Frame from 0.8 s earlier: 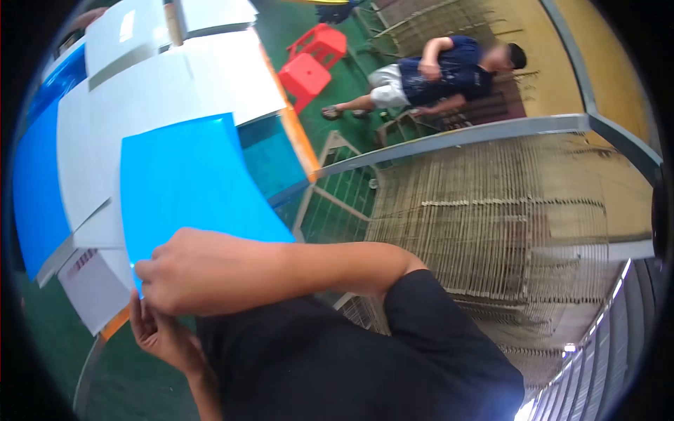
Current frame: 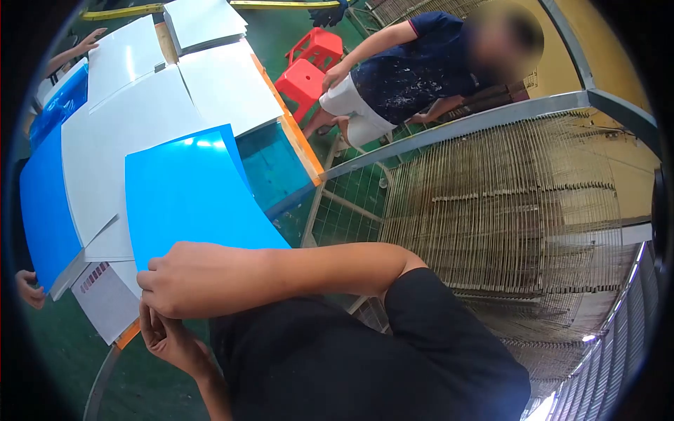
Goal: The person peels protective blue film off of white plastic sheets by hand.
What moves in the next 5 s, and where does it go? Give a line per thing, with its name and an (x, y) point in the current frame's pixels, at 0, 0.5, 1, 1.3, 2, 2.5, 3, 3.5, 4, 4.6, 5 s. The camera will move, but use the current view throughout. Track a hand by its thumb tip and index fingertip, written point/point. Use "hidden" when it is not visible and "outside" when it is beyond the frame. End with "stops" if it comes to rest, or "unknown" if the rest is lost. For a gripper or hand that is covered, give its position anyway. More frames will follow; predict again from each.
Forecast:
white plastic sheet: (195, 208) (190, 224) (153, 249) (153, 245) (157, 235) (161, 238) (163, 250) (182, 276) (199, 274) (193, 275) (178, 242)
blue protective film: (195, 205) (193, 216) (159, 238) (158, 236) (162, 228) (164, 221) (193, 197) (198, 181) (204, 137) (272, 62) (345, 26)
left hand: (161, 306)/(144, 293) (162, 310)/(147, 297) (166, 308)/(147, 296) (167, 308)/(148, 296) (168, 314)/(157, 302) (159, 314)/(150, 301) (159, 313)/(153, 303) (160, 304)/(156, 283) (180, 309)/(171, 298) (161, 334)/(146, 320) (162, 304)/(150, 292)
right hand: (176, 304)/(177, 294) (173, 307)/(169, 298) (175, 301)/(170, 289) (171, 301)/(165, 291) (178, 303)/(169, 299) (165, 262)/(167, 256) (219, 145)/(219, 149) (228, 128)/(222, 127) (239, 89)/(232, 93) (332, 15)/(326, 11) outside

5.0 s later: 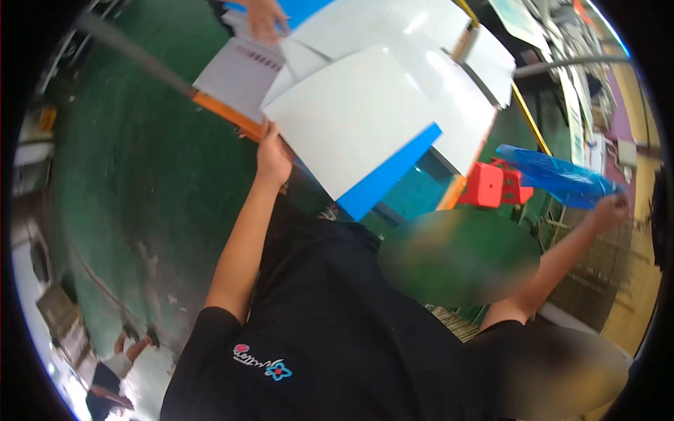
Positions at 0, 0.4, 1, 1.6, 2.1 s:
white plastic sheet: (353, 119) (385, 123) (353, 233) hidden hidden
blue protective film: (560, 177) (545, 189) (263, 313) (136, 382) (141, 386)
left hand: (277, 120)/(282, 107) (302, 128)/(285, 114) (257, 306)/(230, 271) (128, 384)/(110, 380) (142, 392)/(124, 386)
right hand: (617, 190)/(619, 192) (549, 198)/(554, 192) (275, 386)/(269, 387) (187, 388)/(173, 389) (135, 371)/(123, 375)

